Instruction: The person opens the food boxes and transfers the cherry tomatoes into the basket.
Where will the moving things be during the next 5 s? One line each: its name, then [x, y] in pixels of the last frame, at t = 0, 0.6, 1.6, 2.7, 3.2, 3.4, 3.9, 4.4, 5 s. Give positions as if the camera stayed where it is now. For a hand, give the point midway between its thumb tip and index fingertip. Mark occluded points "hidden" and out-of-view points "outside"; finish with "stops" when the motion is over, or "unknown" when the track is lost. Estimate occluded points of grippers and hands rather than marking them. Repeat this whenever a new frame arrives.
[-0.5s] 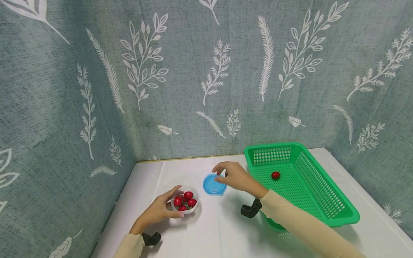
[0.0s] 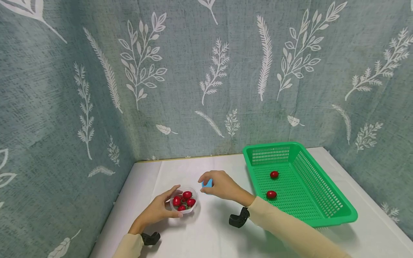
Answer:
small red cherry tomato: [179, 197] [179, 197] hidden hidden hidden [185, 200] [191, 192] [199, 186] [213, 179]
right hand: [195, 186] [184, 199] [177, 207] [177, 208] [179, 205] [179, 201] [185, 194] [193, 188] [207, 181]

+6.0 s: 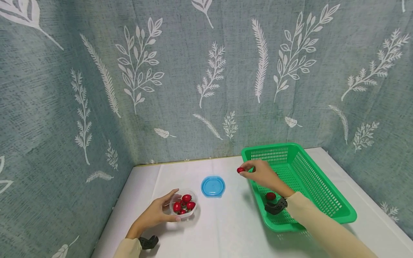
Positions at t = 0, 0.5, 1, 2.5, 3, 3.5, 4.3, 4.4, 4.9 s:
small red cherry tomato: [241, 170] [255, 166] [268, 165] [275, 187] stops
right hand: [234, 171] [248, 167] [262, 165] [268, 172] [262, 170] [248, 167] [221, 171] [216, 173] [199, 182]

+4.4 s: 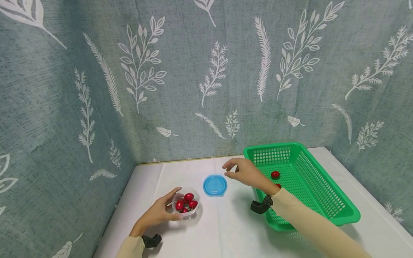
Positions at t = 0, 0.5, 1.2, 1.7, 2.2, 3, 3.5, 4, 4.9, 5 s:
right hand: [218, 172] [201, 181] [185, 197] [182, 204] [183, 207] [183, 207] [183, 208] [185, 210] [185, 204] [185, 203]

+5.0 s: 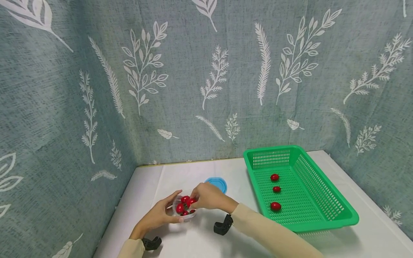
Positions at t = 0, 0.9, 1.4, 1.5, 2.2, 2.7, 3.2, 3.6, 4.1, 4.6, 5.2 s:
red cherry tomato with green stem: [191, 203] [208, 188] [223, 180] [227, 179] [246, 171] [260, 170] [268, 169] [271, 169] [276, 170] [279, 175] [281, 183]
right hand: [186, 204] [201, 191] [216, 183] [219, 182] [238, 174] [252, 170] [260, 169] [263, 169] [268, 170] [272, 175] [270, 173]

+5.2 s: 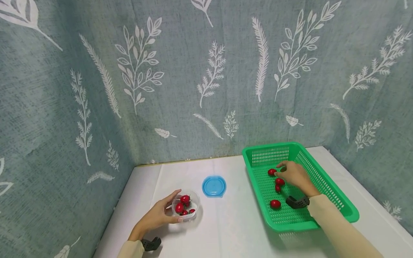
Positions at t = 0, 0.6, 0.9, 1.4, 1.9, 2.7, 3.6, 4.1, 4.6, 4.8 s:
right hand: [269, 171] [255, 167] [240, 170] [221, 175] [205, 182] [186, 198] [182, 207] [182, 213] stops

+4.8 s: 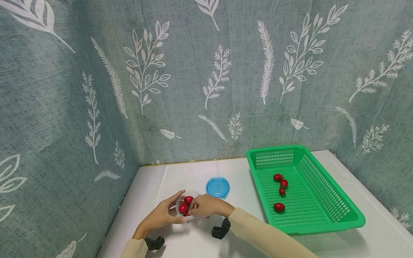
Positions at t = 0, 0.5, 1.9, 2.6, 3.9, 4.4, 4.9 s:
red cherry tomato: [192, 210] [190, 208] [203, 187] [222, 179] [263, 173] [273, 173] [277, 175]
right hand: [185, 213] [186, 213] [198, 187] [216, 180] [257, 173] [267, 173] [271, 174]

